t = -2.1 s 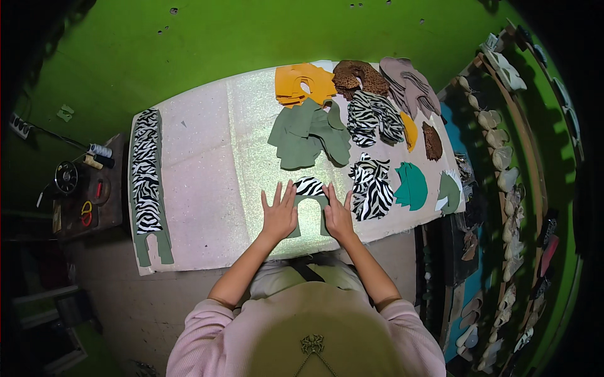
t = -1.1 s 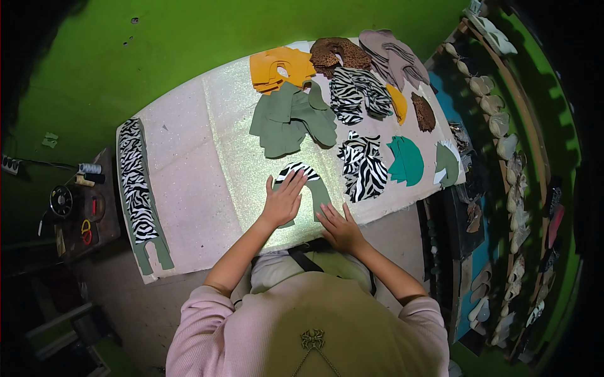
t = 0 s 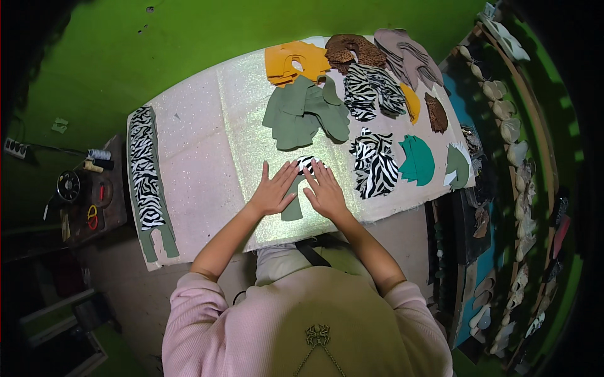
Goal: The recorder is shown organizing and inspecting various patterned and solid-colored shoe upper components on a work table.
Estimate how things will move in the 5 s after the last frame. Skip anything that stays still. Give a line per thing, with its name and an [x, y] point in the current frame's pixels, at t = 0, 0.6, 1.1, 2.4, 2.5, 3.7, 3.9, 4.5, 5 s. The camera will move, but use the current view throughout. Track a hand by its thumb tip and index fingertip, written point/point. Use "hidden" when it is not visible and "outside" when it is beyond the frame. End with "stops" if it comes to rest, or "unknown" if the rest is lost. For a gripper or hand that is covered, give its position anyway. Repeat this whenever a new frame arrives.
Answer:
green shoe upper with zebra toe cap: [306, 168] [306, 168] [306, 171] [252, 166] [234, 165] [180, 100] [181, 99] [180, 98] [173, 96]
left hand: [294, 194]/[296, 167] [286, 238]/[298, 211] [286, 184]/[282, 175] [235, 173]/[232, 172] [220, 174]/[216, 173] [174, 108]/[172, 109] [173, 107]/[172, 108] [174, 107]/[172, 107] [189, 117]/[185, 112]

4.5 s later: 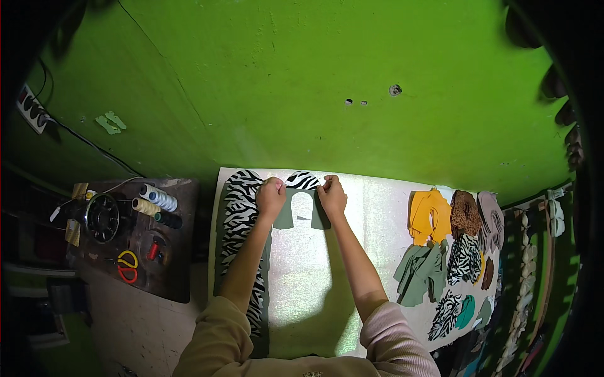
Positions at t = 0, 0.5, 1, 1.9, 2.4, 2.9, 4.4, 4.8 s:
plain green U-shaped shoe upper: hidden hidden hidden [425, 255] [429, 264] [414, 311] [421, 336] [421, 336]
left hand: [283, 186]/[280, 183] [313, 221]/[309, 212] [368, 272]/[366, 265] [409, 274]/[411, 264] [414, 267]/[416, 264] [389, 333]/[395, 333] [426, 334]/[435, 324] [425, 333]/[433, 324]
right hand: [318, 187]/[327, 180] [339, 221]/[344, 213] [388, 280]/[391, 274] [434, 268]/[438, 262] [443, 261]/[443, 260] [418, 327]/[419, 323] [434, 325]/[447, 318] [434, 324]/[446, 316]

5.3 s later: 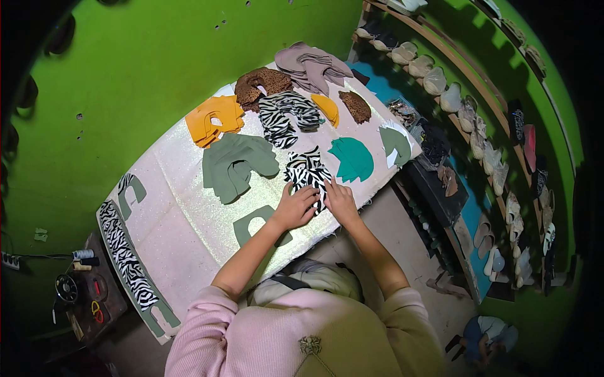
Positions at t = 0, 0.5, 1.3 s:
zebra-print toe cap piece: [320, 194] [321, 192] [295, 185]
left hand: [313, 209]/[317, 197] [312, 209]/[318, 197] [283, 214]/[284, 197]
right hand: [326, 197]/[326, 179] [336, 195]/[334, 178] [311, 206]/[301, 195]

